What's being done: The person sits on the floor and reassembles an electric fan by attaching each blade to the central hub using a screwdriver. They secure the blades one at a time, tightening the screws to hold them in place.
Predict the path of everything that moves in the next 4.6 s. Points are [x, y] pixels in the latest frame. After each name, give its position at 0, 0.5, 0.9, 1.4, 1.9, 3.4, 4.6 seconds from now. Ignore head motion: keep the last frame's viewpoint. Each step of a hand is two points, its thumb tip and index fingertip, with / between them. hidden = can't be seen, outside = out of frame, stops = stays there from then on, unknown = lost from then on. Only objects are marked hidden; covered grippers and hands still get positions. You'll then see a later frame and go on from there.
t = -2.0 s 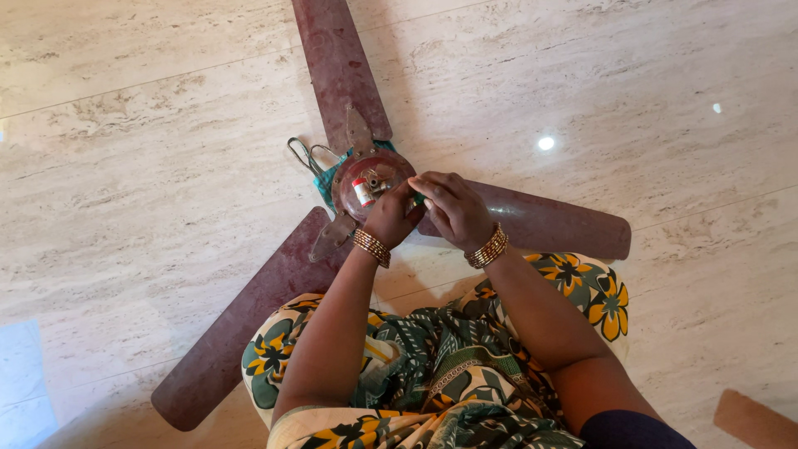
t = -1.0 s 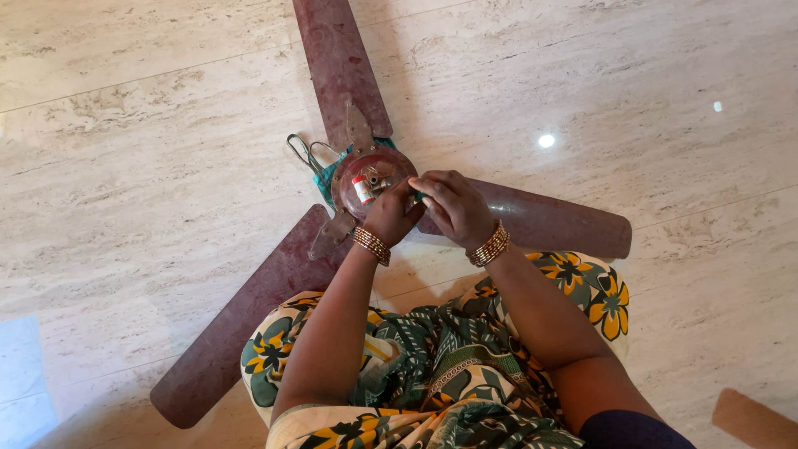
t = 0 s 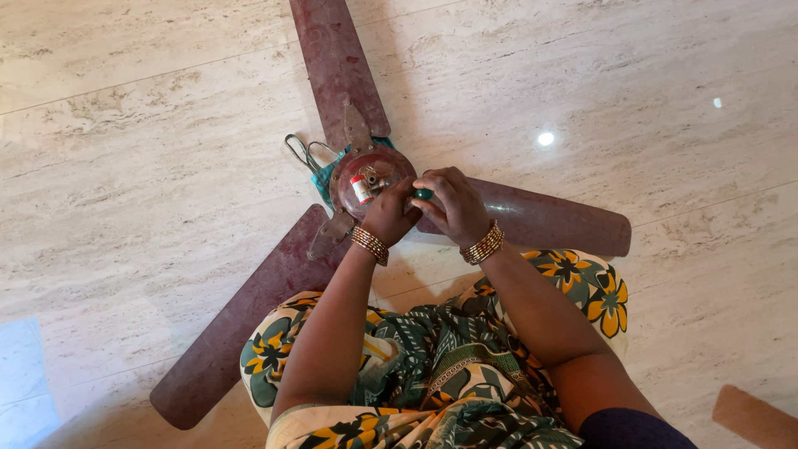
green-handled screwdriver: [420, 195] [425, 194] [416, 196] [417, 191] [425, 194] [420, 190] [435, 177]
left hand: [421, 208]/[419, 186] [422, 209]/[421, 186] [421, 208]/[420, 187] [419, 210]/[418, 186] [421, 210]/[421, 185] [418, 208]/[418, 183] [418, 190]/[419, 172]
right hand: [412, 201]/[417, 179] [408, 205]/[423, 178] [421, 199]/[411, 177] [417, 197]/[415, 175] [411, 197]/[430, 180] [408, 195]/[426, 179] [430, 182]/[441, 165]

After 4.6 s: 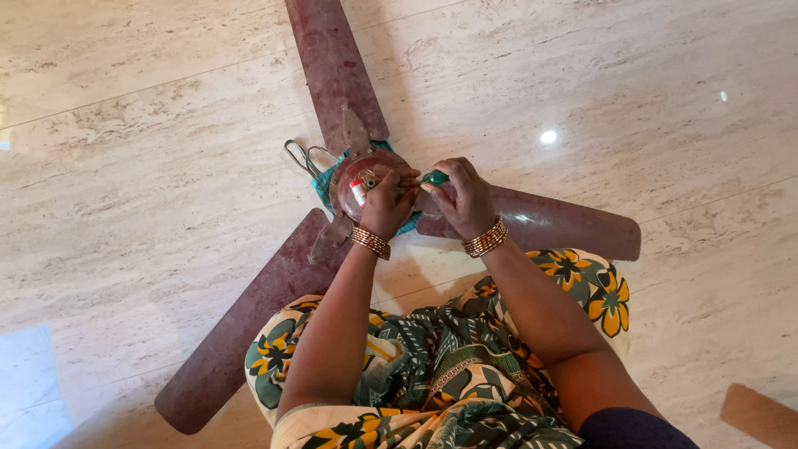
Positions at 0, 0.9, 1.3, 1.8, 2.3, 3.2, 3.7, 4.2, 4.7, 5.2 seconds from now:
green-handled screwdriver: [430, 178] [428, 178] [421, 180] [414, 175] [414, 173] [417, 172] [413, 172] [411, 175] [417, 168] [417, 170]
right hand: [425, 184]/[435, 167] [420, 185]/[428, 156] [422, 184]/[419, 155] [414, 180]/[411, 159] [409, 185]/[417, 155] [406, 181]/[416, 157] [411, 184]/[410, 156] [406, 182]/[406, 159] [403, 178]/[417, 156] [412, 179]/[416, 156]

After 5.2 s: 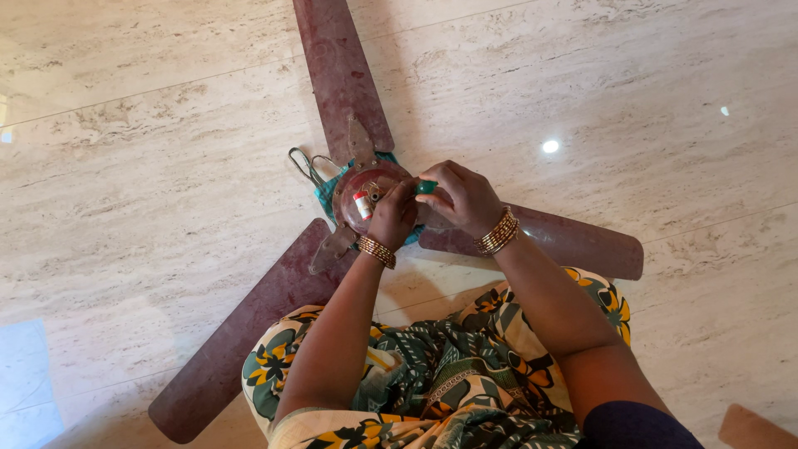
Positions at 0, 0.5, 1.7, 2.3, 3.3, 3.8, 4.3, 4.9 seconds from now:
right hand: [419, 197]/[424, 175] [417, 196]/[441, 178] [424, 194]/[414, 173] [416, 194]/[415, 169] [408, 196]/[436, 182] [410, 200]/[429, 178] [419, 201]/[411, 179] [412, 202]/[424, 180]

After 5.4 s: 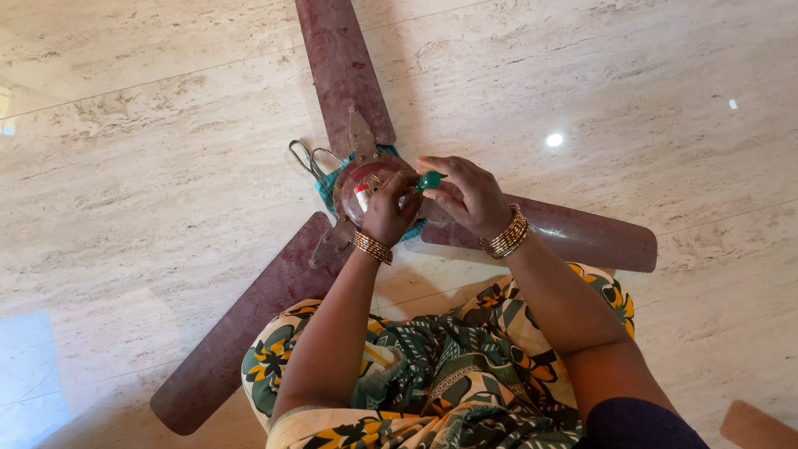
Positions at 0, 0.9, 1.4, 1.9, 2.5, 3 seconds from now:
green-handled screwdriver: [425, 183] [408, 218] [449, 220] [456, 224] [453, 212] [443, 199]
left hand: [418, 195]/[416, 176] [383, 210]/[376, 178] [391, 217]/[384, 190] [397, 216]/[389, 191] [398, 193]/[393, 170] [382, 169]/[383, 146]
right hand: [427, 191]/[422, 158] [410, 228]/[405, 207] [460, 228]/[464, 214] [473, 226]/[480, 212] [465, 224]/[472, 208] [455, 209]/[455, 195]

